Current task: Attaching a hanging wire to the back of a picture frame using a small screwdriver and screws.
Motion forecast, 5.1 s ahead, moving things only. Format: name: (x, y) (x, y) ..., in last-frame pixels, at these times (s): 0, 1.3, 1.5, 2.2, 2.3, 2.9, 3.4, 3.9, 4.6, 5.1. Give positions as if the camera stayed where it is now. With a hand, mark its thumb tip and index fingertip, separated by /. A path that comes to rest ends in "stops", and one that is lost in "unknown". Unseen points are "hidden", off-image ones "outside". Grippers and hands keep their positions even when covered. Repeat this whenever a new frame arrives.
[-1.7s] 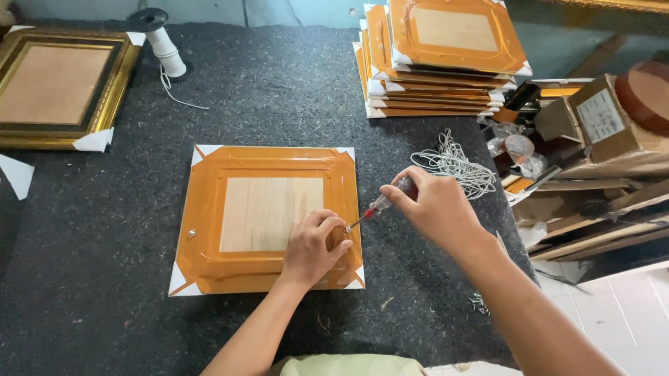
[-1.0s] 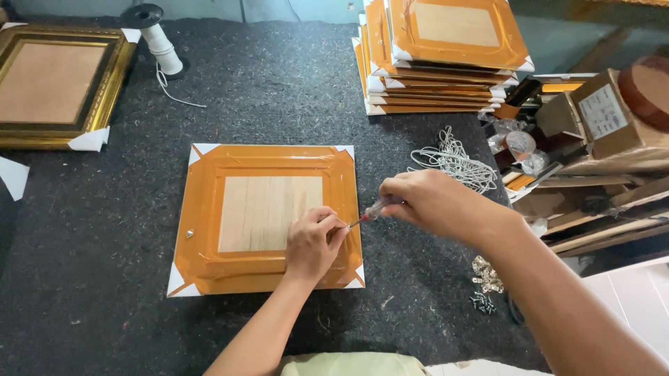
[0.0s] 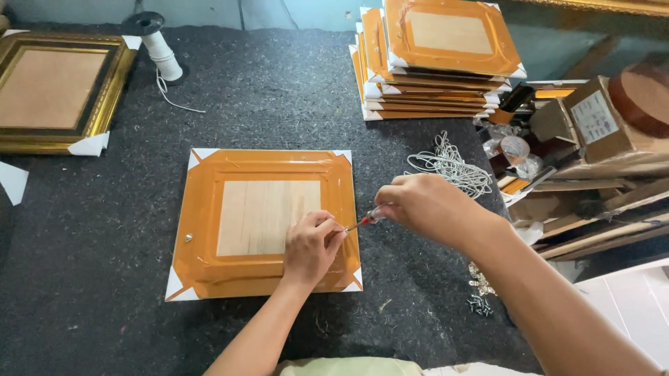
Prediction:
right hand: (386, 211)/(386, 212) (393, 219)/(382, 227) (389, 223)/(352, 186) (386, 221)/(378, 214) (389, 223)/(381, 224) (383, 192)/(387, 188) (393, 224)/(389, 227) (375, 188)/(392, 190) (399, 212)/(366, 188) (392, 194)/(390, 181)

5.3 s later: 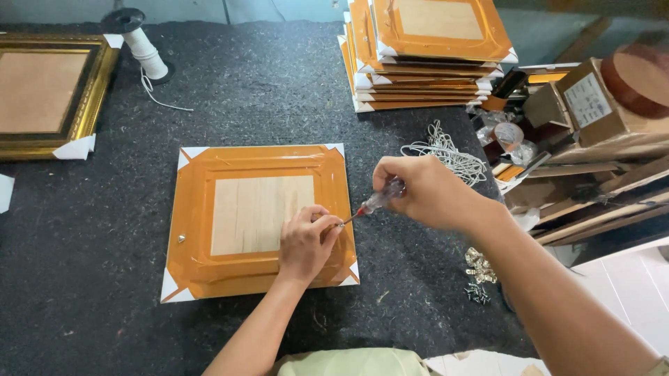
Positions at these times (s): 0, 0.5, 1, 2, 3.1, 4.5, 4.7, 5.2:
right hand: (391, 204)/(383, 190) (374, 212)/(352, 168) (383, 208)/(381, 182) (371, 196)/(367, 173) (385, 197)/(377, 165) (391, 200)/(378, 203) (382, 209)/(358, 173) (380, 187)/(374, 169)

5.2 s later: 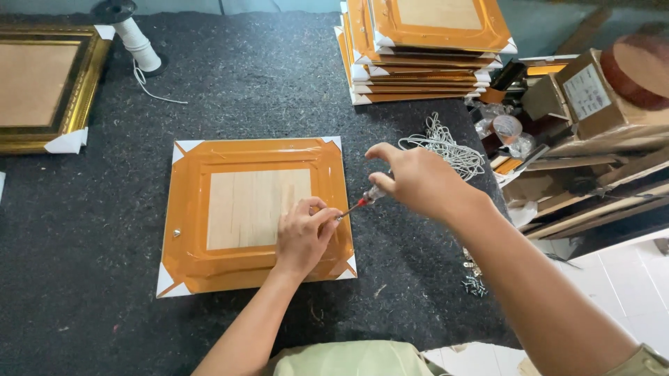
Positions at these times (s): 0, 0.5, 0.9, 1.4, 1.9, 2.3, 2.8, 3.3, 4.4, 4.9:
small screwdriver with clear and red handle: (373, 194) (366, 196) (376, 191) (378, 202) (391, 242) (382, 231) (375, 229) stops
small metal hanger plate: (338, 218) (338, 218) (336, 216) (337, 218) (339, 218) (338, 218) (339, 217) (346, 240) (363, 248) (452, 255)
small screw: (340, 217) (340, 217) (339, 215) (339, 217) (340, 217) (339, 217) (338, 216) (344, 239) (341, 241) (372, 261)
left hand: (336, 220)/(338, 217) (335, 221)/(338, 216) (334, 223)/(337, 217) (335, 223)/(337, 216) (336, 222)/(335, 218) (335, 223)/(331, 221) (333, 220)/(333, 216) (343, 245)/(341, 242) (337, 249)/(336, 252) (370, 262)/(375, 258)
right hand: (378, 178)/(372, 160) (389, 192)/(353, 183) (379, 165)/(395, 173) (401, 203)/(376, 192) (388, 244)/(385, 239) (371, 226)/(373, 199) (347, 221)/(343, 213) (350, 242)/(349, 238) (363, 263)/(374, 255) (454, 262)/(458, 259)

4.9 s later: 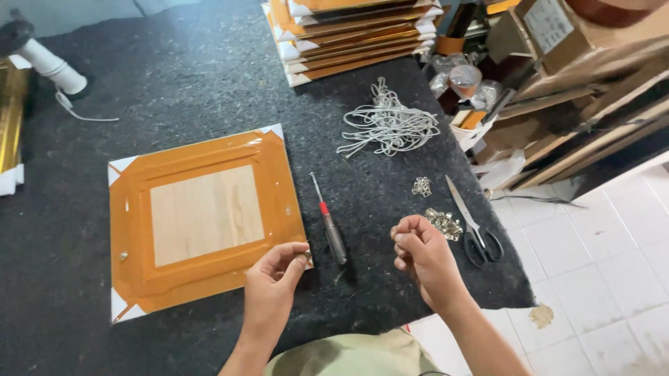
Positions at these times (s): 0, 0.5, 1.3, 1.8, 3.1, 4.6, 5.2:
small metal hanger plate: (395, 232) (458, 235) (410, 226) (316, 244) (262, 303) (227, 274) (212, 286)
small screw: (307, 254) (398, 239) (393, 245) (310, 249) (261, 304) hidden hidden
left hand: (304, 255)/(311, 250) (395, 240)/(399, 241) (395, 247)/(388, 239) (310, 257)/(309, 250) (263, 304)/(252, 271) (214, 279)/(212, 289) (203, 302)/(210, 304)
right hand: (398, 239)/(401, 235) (461, 239)/(459, 233) (414, 230)/(409, 226) (324, 248)/(324, 244) (263, 301)/(300, 302) (251, 266)/(280, 278) (233, 274)/(259, 294)

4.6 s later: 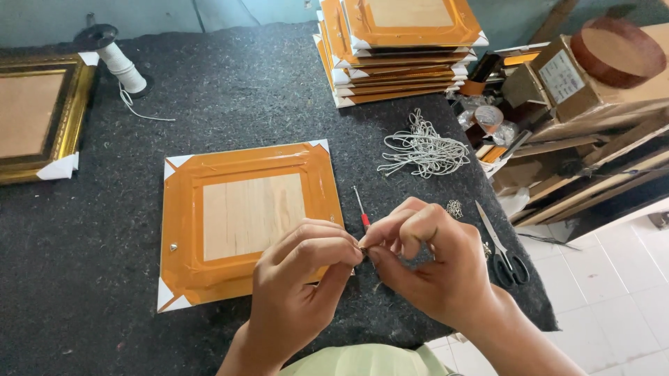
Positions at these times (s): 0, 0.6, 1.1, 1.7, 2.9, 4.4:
left hand: (353, 252)/(357, 259) (356, 267)/(361, 269) (353, 265)/(346, 274) (341, 252)/(312, 269) (337, 256)/(319, 279) (348, 245)/(318, 214)
right hand: (373, 246)/(414, 254) (368, 249)/(411, 261) (370, 249)/(405, 257) (358, 242)/(396, 244) (351, 229)/(367, 224) (355, 251)/(365, 240)

